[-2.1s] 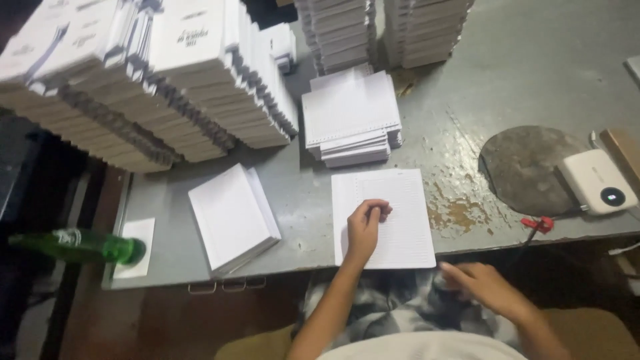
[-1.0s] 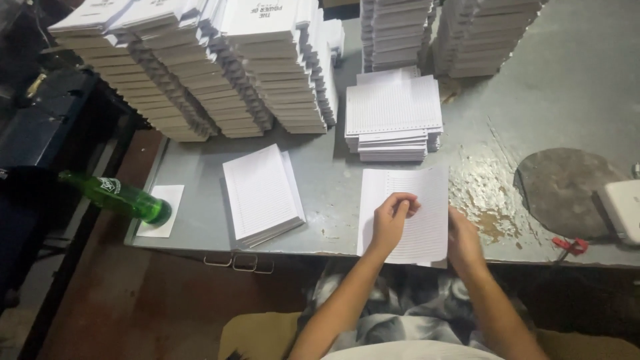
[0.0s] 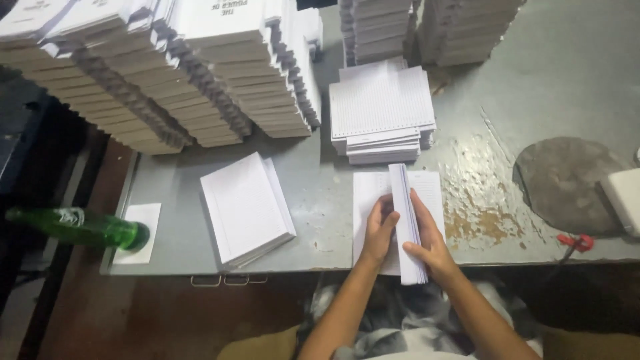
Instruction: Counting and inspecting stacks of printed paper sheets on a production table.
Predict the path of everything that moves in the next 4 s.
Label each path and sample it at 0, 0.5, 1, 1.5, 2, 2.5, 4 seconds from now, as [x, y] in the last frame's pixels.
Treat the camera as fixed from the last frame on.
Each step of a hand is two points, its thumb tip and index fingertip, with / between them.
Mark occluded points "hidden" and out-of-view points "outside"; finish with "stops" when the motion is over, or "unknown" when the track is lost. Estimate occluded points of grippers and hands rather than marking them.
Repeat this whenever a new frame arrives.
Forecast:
bundle of lined punched sheets: [405, 222] [400, 221] [400, 219] [399, 211] [400, 212] [399, 216] [399, 218]
left hand: [400, 211]/[401, 196] [395, 209]/[398, 195] [399, 214]/[400, 198] [400, 213]/[400, 199] [397, 208]/[399, 208] [389, 203]/[387, 209] [389, 209]/[391, 192]
right hand: [400, 246]/[414, 194] [391, 257]/[412, 192] [393, 261]/[412, 193] [400, 258]/[412, 191] [406, 256]/[415, 197] [401, 262]/[419, 196] [396, 257]/[418, 194]

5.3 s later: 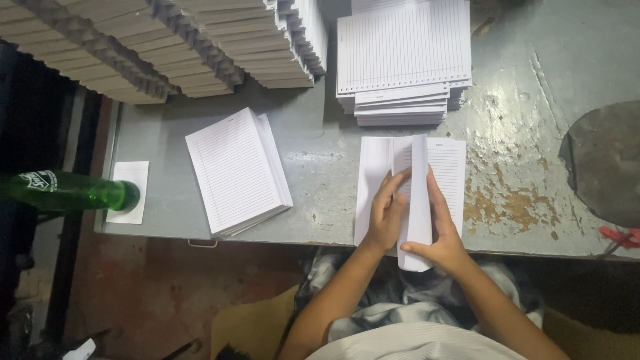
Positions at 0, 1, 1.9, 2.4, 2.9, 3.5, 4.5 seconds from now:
left hand: [404, 191]/[412, 167] [402, 191]/[409, 169] [397, 190]/[400, 162] [411, 194]/[413, 168] [401, 189]/[401, 162] [409, 193]/[415, 173] [401, 190]/[402, 164]

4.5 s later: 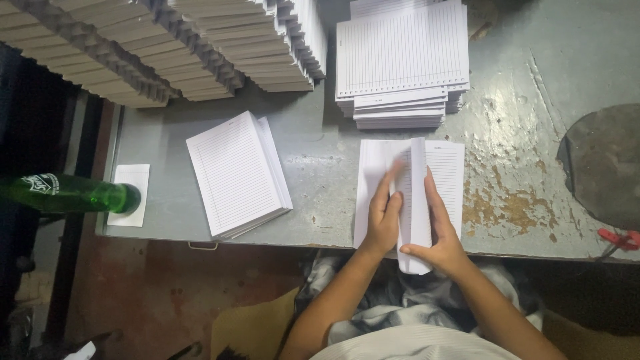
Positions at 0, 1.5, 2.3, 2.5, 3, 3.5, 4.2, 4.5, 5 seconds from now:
bundle of lined punched sheets: [411, 204] [411, 204] [411, 203] [412, 204] [406, 206] [415, 202] [412, 226] [419, 215] [413, 270]
left hand: [400, 191]/[401, 165] [411, 197]/[413, 169] [417, 198]/[414, 167] [415, 196]/[415, 166] [399, 187]/[395, 186] [372, 198]/[382, 170] [372, 206]/[362, 186] [368, 206]/[363, 189] [346, 264]/[353, 238]

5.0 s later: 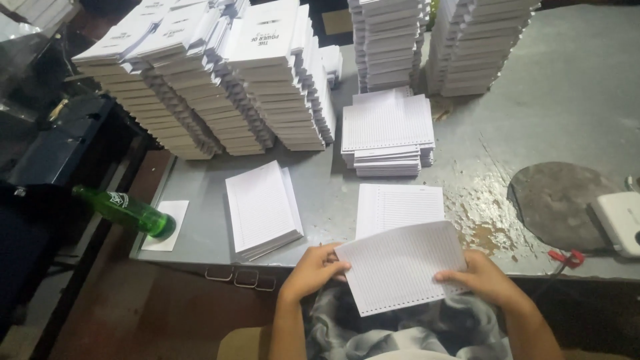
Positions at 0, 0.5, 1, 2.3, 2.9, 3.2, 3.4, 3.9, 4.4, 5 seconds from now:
bundle of lined punched sheets: [402, 268] [364, 144] [385, 125] [380, 123] stops
stack of lined punched sheets: [402, 210] [402, 210] [402, 210] [402, 210] [402, 210] [399, 224] [394, 221] stops
left hand: [350, 265]/[355, 247] [338, 183]/[336, 188] [372, 151]/[371, 160] [385, 216]/[387, 205] [384, 216]/[391, 209] stops
right hand: [437, 278]/[435, 267] [472, 228]/[463, 219] [460, 245]/[452, 235] [458, 247]/[454, 232] [440, 252]/[439, 233] [435, 225]/[412, 224] [416, 220]/[399, 209] [444, 240]/[440, 230] [436, 240]/[434, 234] [420, 240]/[421, 229]

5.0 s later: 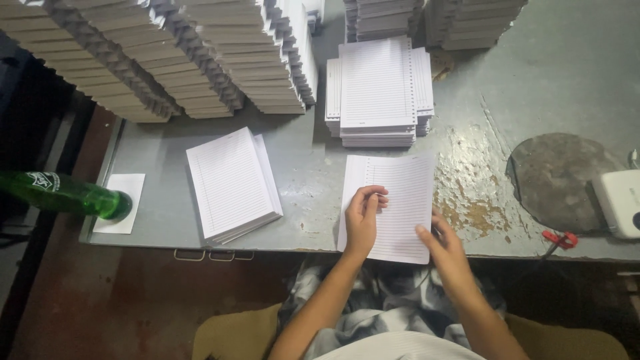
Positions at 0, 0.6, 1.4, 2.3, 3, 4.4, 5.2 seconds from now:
left hand: [374, 195]/[384, 192] [381, 194]/[386, 190] [386, 207]/[386, 192] [384, 201]/[387, 197] [376, 205]/[375, 180] [387, 205]/[387, 188] [377, 199]/[383, 185]
right hand: [419, 228]/[419, 213] [407, 211]/[401, 190] [378, 235]/[401, 181] stops

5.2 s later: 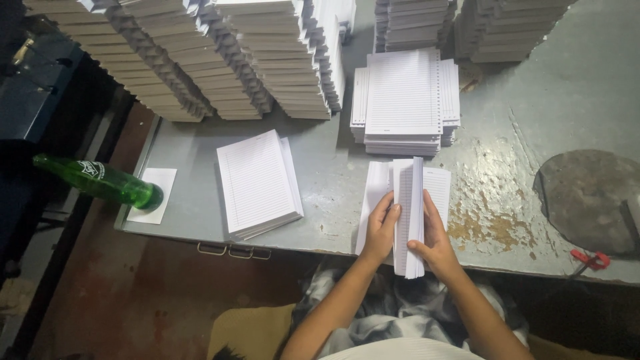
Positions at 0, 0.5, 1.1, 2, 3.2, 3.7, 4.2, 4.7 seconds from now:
left hand: [399, 204]/[405, 190] [396, 206]/[390, 177] [405, 207]/[410, 194] [404, 205]/[406, 187] [395, 207]/[405, 188] [396, 206]/[407, 192] [402, 206]/[409, 192] [404, 204]/[413, 194]

